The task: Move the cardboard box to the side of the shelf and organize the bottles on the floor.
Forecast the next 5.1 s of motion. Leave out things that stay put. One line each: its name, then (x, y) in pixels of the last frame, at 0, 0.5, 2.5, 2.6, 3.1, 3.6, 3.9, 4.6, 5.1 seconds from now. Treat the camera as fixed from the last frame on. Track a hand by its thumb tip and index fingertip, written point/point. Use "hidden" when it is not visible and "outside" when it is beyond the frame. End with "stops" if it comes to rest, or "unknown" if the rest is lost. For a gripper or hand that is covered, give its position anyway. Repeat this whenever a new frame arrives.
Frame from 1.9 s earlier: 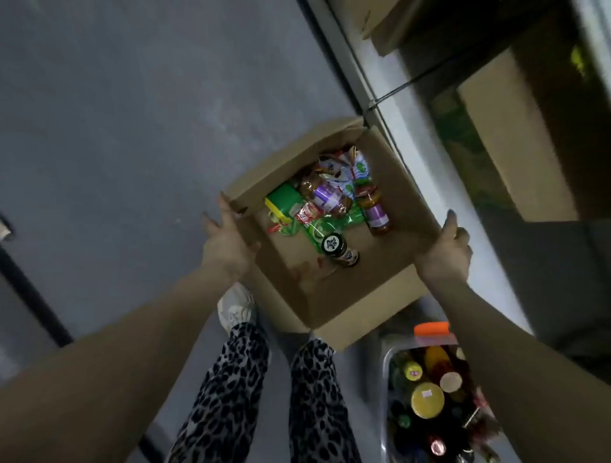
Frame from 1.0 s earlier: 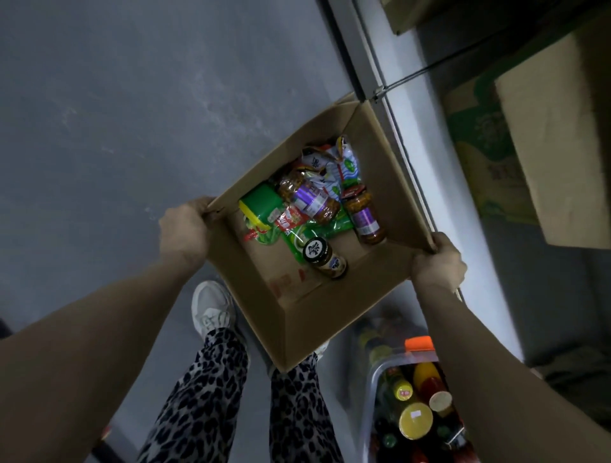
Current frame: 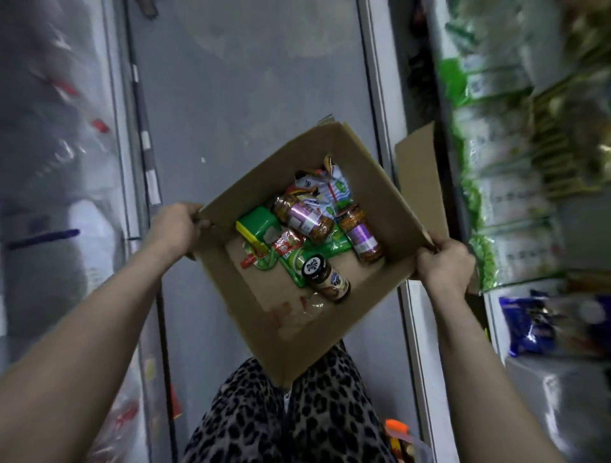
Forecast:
open cardboard box: (311, 250) (296, 113) outside outside (230, 27) (235, 34) (229, 33) (214, 46) (221, 41)
left hand: (206, 218)/(209, 222) (149, 20)/(154, 22) unknown
right hand: (427, 250)/(427, 235) outside outside unknown

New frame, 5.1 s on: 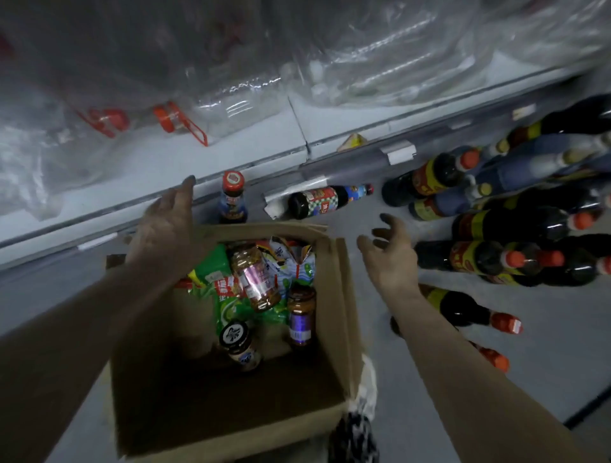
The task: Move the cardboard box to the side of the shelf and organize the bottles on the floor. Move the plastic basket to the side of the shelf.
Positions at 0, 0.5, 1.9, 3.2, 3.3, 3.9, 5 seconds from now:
blue-label oyster sauce bottle: (232, 199) (268, 189) (281, 211) (332, 194) (339, 189) hidden hidden
blue-label oyster sauce bottle: (327, 200) (328, 211) (387, 186) (409, 171) (409, 171) hidden hidden
left hand: (217, 234)/(190, 177) (264, 201)/(244, 173) (316, 208)/(316, 199) (357, 191)/(355, 160) (368, 186)/(364, 152) unknown
right hand: (362, 233)/(381, 214) (328, 206)/(332, 215) (364, 190)/(390, 185) (376, 204)/(387, 189) (387, 198)/(392, 179) unknown

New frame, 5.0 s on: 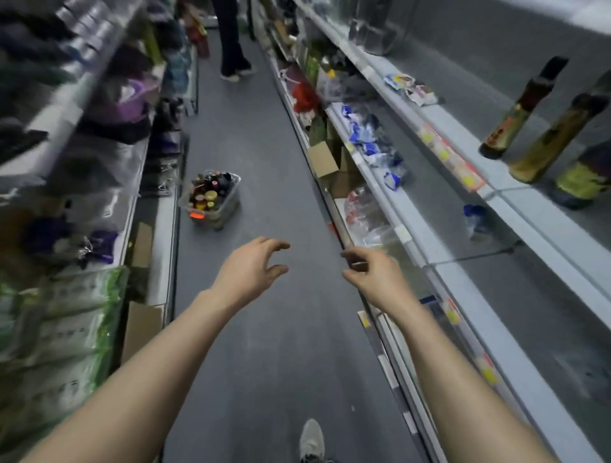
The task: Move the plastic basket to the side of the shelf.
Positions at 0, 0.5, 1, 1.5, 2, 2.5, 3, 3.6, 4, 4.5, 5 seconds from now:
clear plastic basket with orange handles: (211, 198) (211, 198) (211, 198) (211, 198) (211, 198) (211, 198) (211, 196) (211, 197) (222, 194) (226, 174) (219, 145)
left hand: (287, 265)/(287, 243) (223, 174)/(219, 164) (212, 118)/(209, 113) (195, 116)/(191, 116) (190, 150)/(185, 154) (192, 196)/(185, 206) (185, 208)/(194, 214) (186, 208)/(191, 215) (196, 207)/(202, 213) (195, 188)/(205, 197) (186, 156)/(194, 169)
right hand: (344, 272)/(339, 255) (265, 155)/(261, 150) (245, 104)/(242, 102) (223, 94)/(219, 95) (215, 125)/(214, 127) (217, 164)/(220, 164) (218, 168)/(225, 175) (215, 169)/(222, 176) (225, 167)/(230, 173) (226, 148)/(233, 152) (215, 113)/(226, 121)

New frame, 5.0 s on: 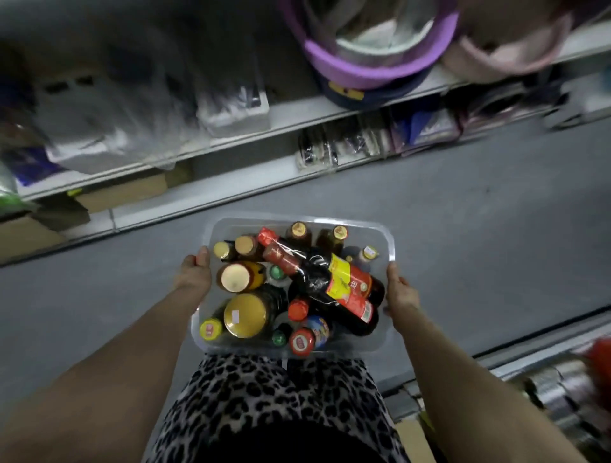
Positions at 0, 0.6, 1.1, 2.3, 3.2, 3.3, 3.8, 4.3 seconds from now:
clear plastic basket with orange handles: (293, 286) (278, 282) (252, 326) outside outside outside outside outside
left hand: (202, 247)/(198, 261) (165, 258)/(173, 270) (139, 369)/(156, 374) outside outside outside outside outside
right hand: (391, 259)/(384, 281) (378, 238)/(375, 256) (310, 228)/(323, 240) outside outside outside outside outside

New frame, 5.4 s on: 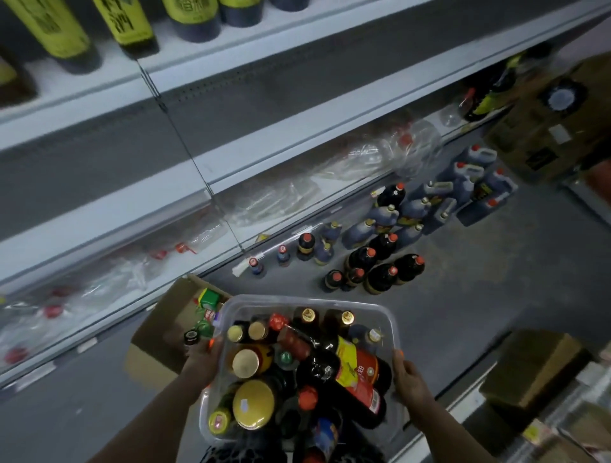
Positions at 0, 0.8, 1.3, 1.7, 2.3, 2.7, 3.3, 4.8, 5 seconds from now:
clear plastic basket with orange handles: (302, 372) (250, 406) (307, 419) (307, 407) (310, 386) (308, 382) (308, 381) (288, 352) (285, 352)
left hand: (219, 338)/(216, 344) (191, 345)/(187, 345) (259, 352)/(252, 359) (277, 344)/(269, 348) (289, 332)/(279, 334) (286, 333)/(276, 337) (278, 345)/(273, 331) unknown
right hand: (395, 349)/(388, 366) (354, 415)/(341, 436) (390, 437)/(380, 453) (369, 447)/(361, 459) (357, 427)/(350, 439) (345, 422)/(345, 429) (342, 420)/(344, 431) (314, 400)/(315, 402) (314, 398)/(315, 401)

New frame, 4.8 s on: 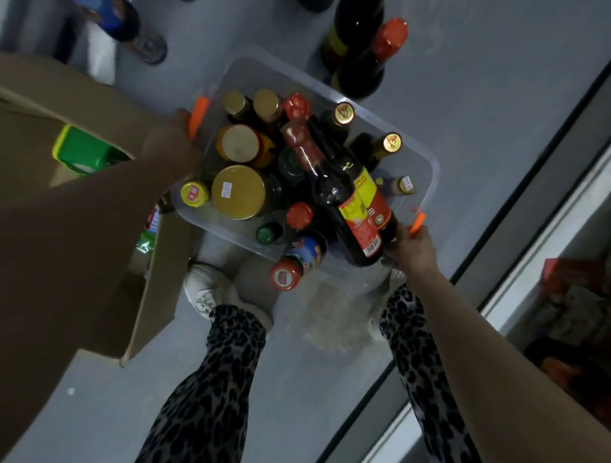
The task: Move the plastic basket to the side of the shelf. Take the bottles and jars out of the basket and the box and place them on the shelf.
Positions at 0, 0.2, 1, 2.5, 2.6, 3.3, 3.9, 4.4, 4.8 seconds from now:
clear plastic basket with orange handles: (307, 172) (304, 173) (304, 170) (228, 107) (228, 107) (228, 107) (228, 107) (228, 107) hidden
blue-label oyster sauce bottle: (300, 259) (300, 259) (300, 259) (300, 259) (180, 163) (169, 161) hidden hidden hidden
soy sauce bottle with red-yellow label: (339, 200) (339, 200) (339, 200) (339, 200) (280, 156) (305, 172) hidden hidden hidden
right hand: (400, 224)/(403, 224) (400, 220)/(401, 223) (381, 244)/(379, 247) (261, 107)/(275, 78) (243, 82)/(260, 59) (272, 133)/(303, 95) unknown

